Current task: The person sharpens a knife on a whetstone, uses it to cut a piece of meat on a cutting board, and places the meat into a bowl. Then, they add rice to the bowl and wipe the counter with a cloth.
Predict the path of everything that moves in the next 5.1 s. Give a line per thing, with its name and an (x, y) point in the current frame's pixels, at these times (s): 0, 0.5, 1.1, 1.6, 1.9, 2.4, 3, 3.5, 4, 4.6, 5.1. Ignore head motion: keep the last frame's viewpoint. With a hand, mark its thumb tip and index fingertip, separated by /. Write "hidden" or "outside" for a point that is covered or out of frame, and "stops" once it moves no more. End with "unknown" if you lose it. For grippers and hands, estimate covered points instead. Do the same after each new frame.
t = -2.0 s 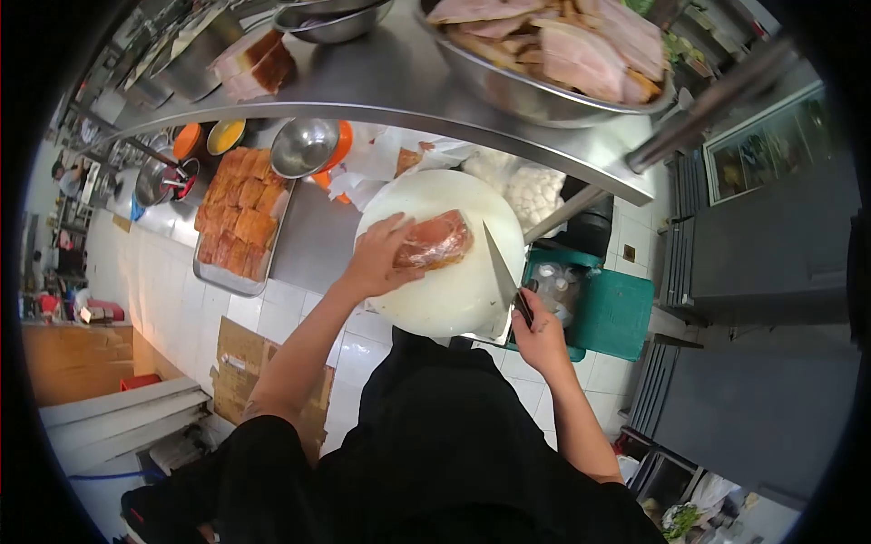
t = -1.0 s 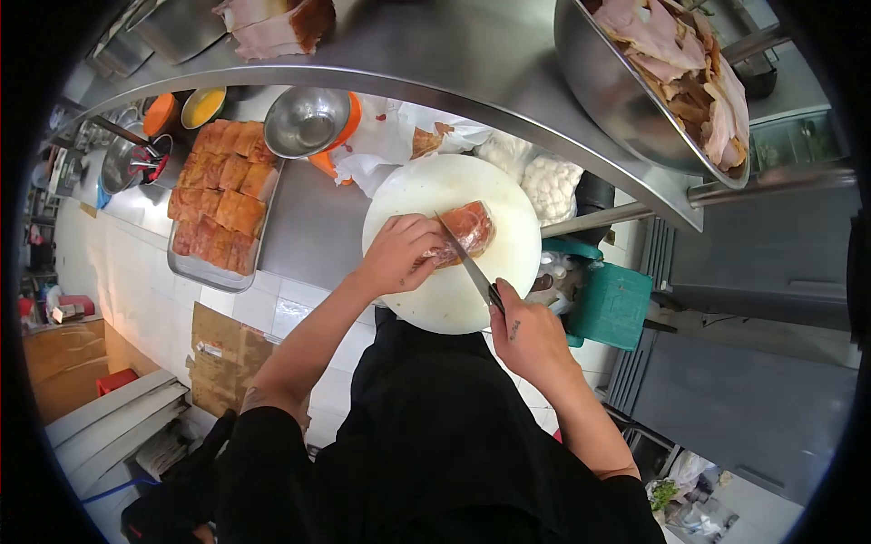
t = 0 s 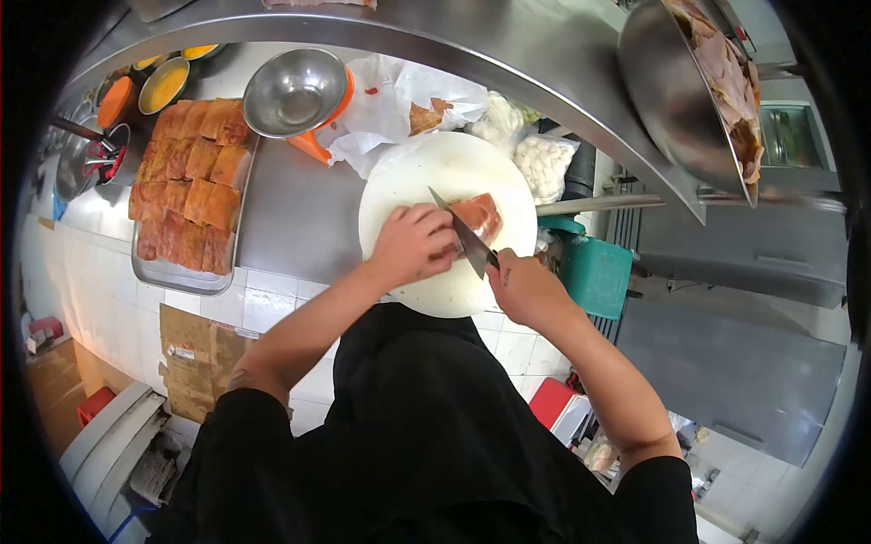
black-handled kitchen knife: (470, 242) (459, 227) (464, 239) (463, 240) (469, 232) (478, 226) (492, 262) (497, 265) (507, 280) (513, 295) (493, 271)
block of pork belly: (438, 234) (434, 229) (439, 242) (439, 242) (437, 236) (433, 239) (430, 231) (421, 230) stops
clear plastic wrap: hidden hidden hidden hidden hidden hidden (416, 236) (397, 253) (598, 275) hidden hidden
left hand: (445, 250)/(449, 241) (442, 246)/(447, 236) (535, 186)/(541, 174) (491, 188)/(490, 172) (446, 256)/(447, 203) (435, 267)/(436, 212) (416, 255)/(438, 224) (383, 249)/(387, 246) (578, 275)/(585, 267) (437, 261)/(452, 209) (437, 271)/(430, 211)
right hand: (486, 267)/(502, 267) (473, 255)/(487, 252) (473, 261)/(486, 258) (473, 261)/(485, 257) (490, 254)/(502, 256) (494, 259)/(505, 254) (515, 292)/(525, 291) (514, 301)/(522, 299) (526, 330)/(529, 325) (532, 328)/(532, 319) (510, 301)/(516, 295)

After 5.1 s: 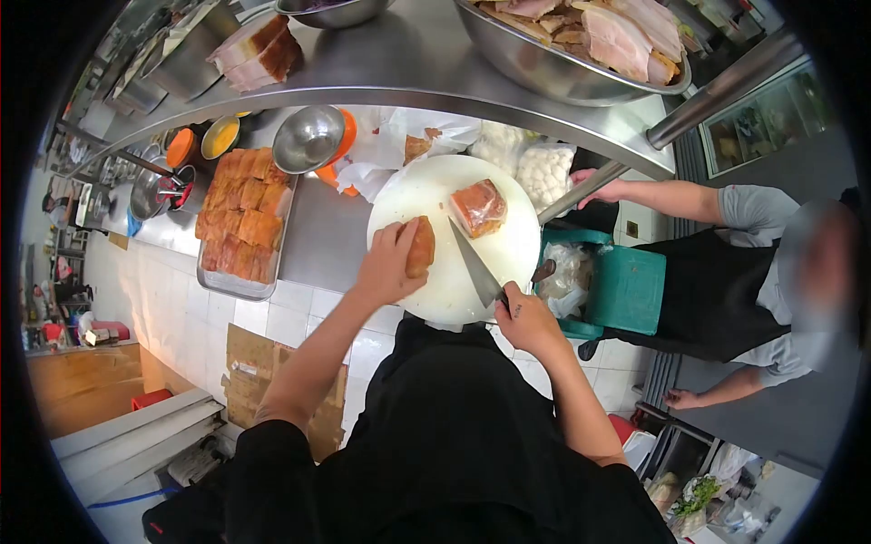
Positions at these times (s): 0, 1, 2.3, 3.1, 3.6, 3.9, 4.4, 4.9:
black-handled kitchen knife: (480, 273) (421, 223) (520, 271) (511, 290) (505, 292) (478, 284) stops
block of pork belly: (415, 246) (415, 247) (395, 237) (395, 237) (395, 237) (401, 244) (420, 228) (427, 257)
left hand: (425, 274)/(414, 221) (422, 259)/(408, 242) (448, 249)/(442, 218) outside (378, 223)/(390, 202) (382, 252)/(416, 221) (424, 250)/(418, 209) (435, 276)/(430, 242)
right hand: (498, 303)/(508, 298) (442, 264)/(451, 261) (521, 305)/(530, 311) (515, 322)/(526, 321) (515, 327)/(526, 324) (490, 313)/(497, 300) (485, 314)/(487, 297) (486, 319)/(494, 309)

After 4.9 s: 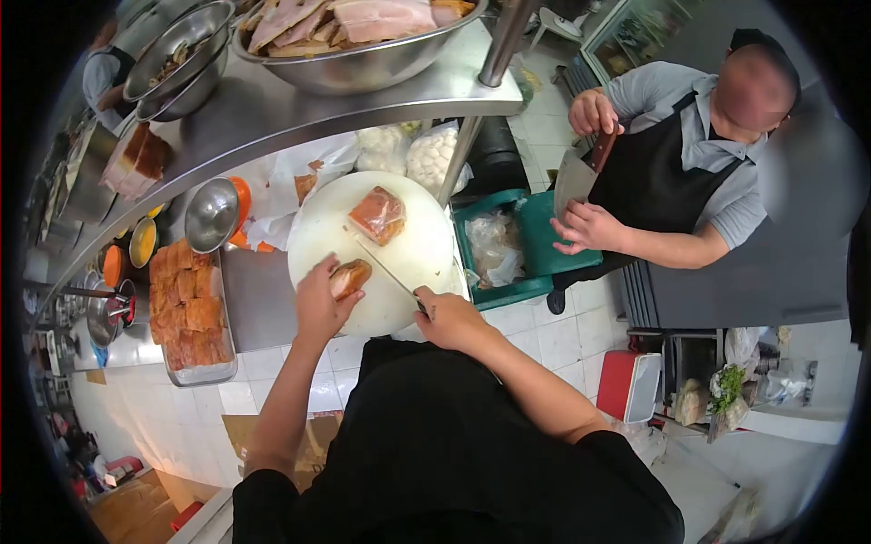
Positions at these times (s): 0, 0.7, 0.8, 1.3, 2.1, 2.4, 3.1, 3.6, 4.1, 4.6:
black-handled kitchen knife: (395, 279) (407, 283) (409, 281) (412, 278) (401, 280) (386, 290) (352, 267) (341, 256) (415, 253) (430, 282)
block of pork belly: (348, 279) (347, 277) (349, 277) (352, 277) (333, 282) (328, 280) (334, 278) (334, 273) (299, 269) (299, 269)
left hand: (358, 293)/(341, 264) (362, 291)/(341, 263) (362, 293)/(343, 263) (356, 295)/(342, 265) (339, 309)/(307, 264) (343, 306)/(314, 264) (352, 286)/(336, 273) (350, 284)/(332, 271) (368, 267)/(360, 251) (339, 266)/(324, 233)
right hand: (418, 313)/(424, 301) (432, 311)/(440, 302) (433, 313)/(440, 302) (436, 313)/(441, 304) (429, 306)/(434, 296) (421, 321)/(428, 310) (382, 299)/(387, 288) (376, 286)/(380, 280) (437, 291)/(450, 288) (450, 311)/(461, 305)

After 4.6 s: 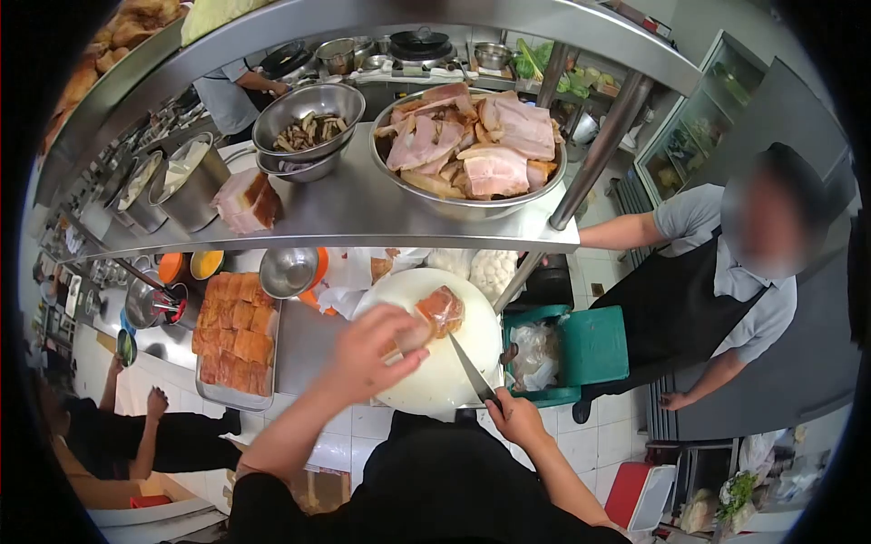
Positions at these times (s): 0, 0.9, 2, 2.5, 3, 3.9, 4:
black-handled kitchen knife: (476, 377) (473, 374) (456, 367) stops
block of pork belly: (370, 341) (370, 341) (303, 259) stops
left hand: (420, 352)/(414, 324) (354, 159)/(372, 144) (309, 274)/(296, 240) (327, 308)/(315, 294) (346, 315)/(346, 313) (310, 300)/(302, 279) (304, 303)/(294, 283)
right hand: (489, 404)/(499, 401) (487, 403)/(498, 401) (470, 397)/(481, 394) stops

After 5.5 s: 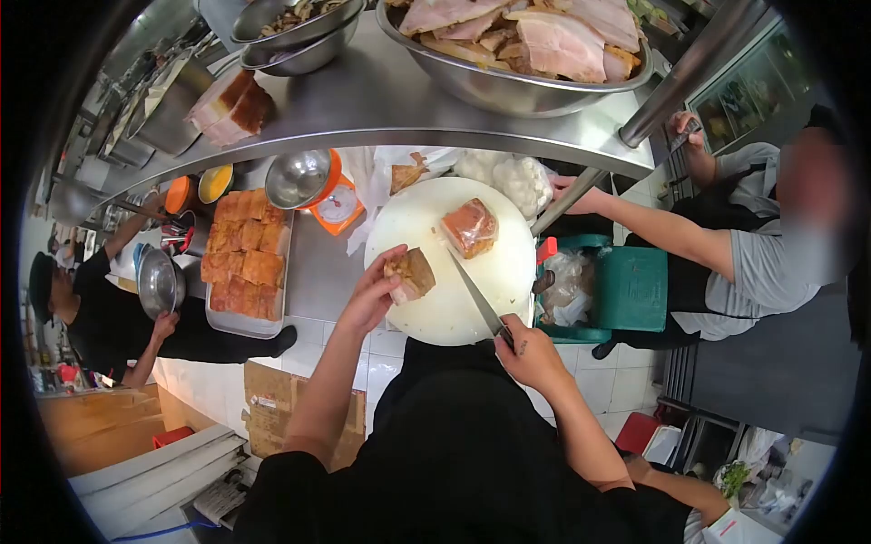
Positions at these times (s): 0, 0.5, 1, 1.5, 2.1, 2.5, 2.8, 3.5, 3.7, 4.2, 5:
black-handled kitchen knife: (480, 302) (470, 311) (469, 324) (467, 324) (444, 301) (440, 296) (424, 274) (469, 293) stops
block of pork belly: (410, 275) (414, 285) (416, 282) (417, 280) (415, 280) (413, 279) (414, 279) (289, 165) (303, 172) (306, 167) (219, 218)
left hand: (397, 276)/(403, 248) (411, 284)/(404, 261) (420, 285)/(401, 268) (418, 285)/(400, 269) (414, 281)/(400, 268) (415, 281)/(400, 268) (417, 283)/(400, 268) (308, 175)/(300, 153) (315, 177)/(311, 164) (321, 174)/(313, 153) (249, 211)/(230, 196)
right hand: (498, 341)/(503, 323) (490, 348)/(493, 327) (489, 361)/(498, 338) (487, 370)/(500, 357) (462, 343)/(473, 340) (457, 332)/(467, 331) (443, 314)/(450, 313) (485, 329)/(496, 324) stops

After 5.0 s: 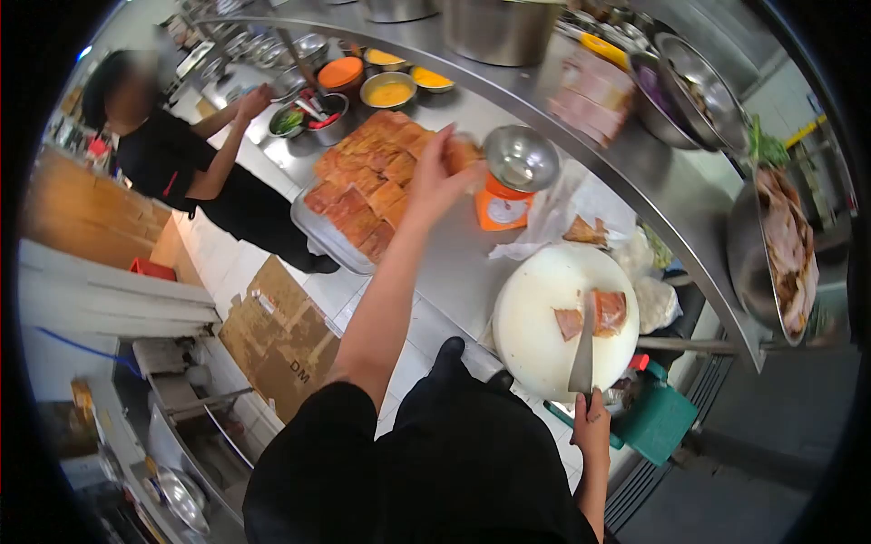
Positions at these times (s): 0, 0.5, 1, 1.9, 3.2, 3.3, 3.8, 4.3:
black-handled kitchen knife: (584, 360) (581, 356) (584, 357) (582, 358) (610, 402) (611, 403) (603, 405) (604, 399)
block of pork belly: (461, 155) (283, 203) (286, 194) (299, 178) (351, 201) (351, 201) hidden hidden
thin pork slice: (568, 322) (568, 322) (568, 322) (568, 322) (573, 317) (569, 302) (638, 310) (839, 214)
left hand: (475, 167)/(454, 132) (275, 187)/(279, 192) (282, 175)/(284, 183) (305, 177)/(294, 175) (573, 317)/(577, 315) (564, 309)/(567, 308) (645, 305)/(652, 290) (836, 228)/(840, 208)
right hand: (580, 396)/(584, 398) (580, 392)/(581, 397) (580, 392)/(581, 392) (580, 392)/(580, 397) (601, 432)/(600, 426) stops

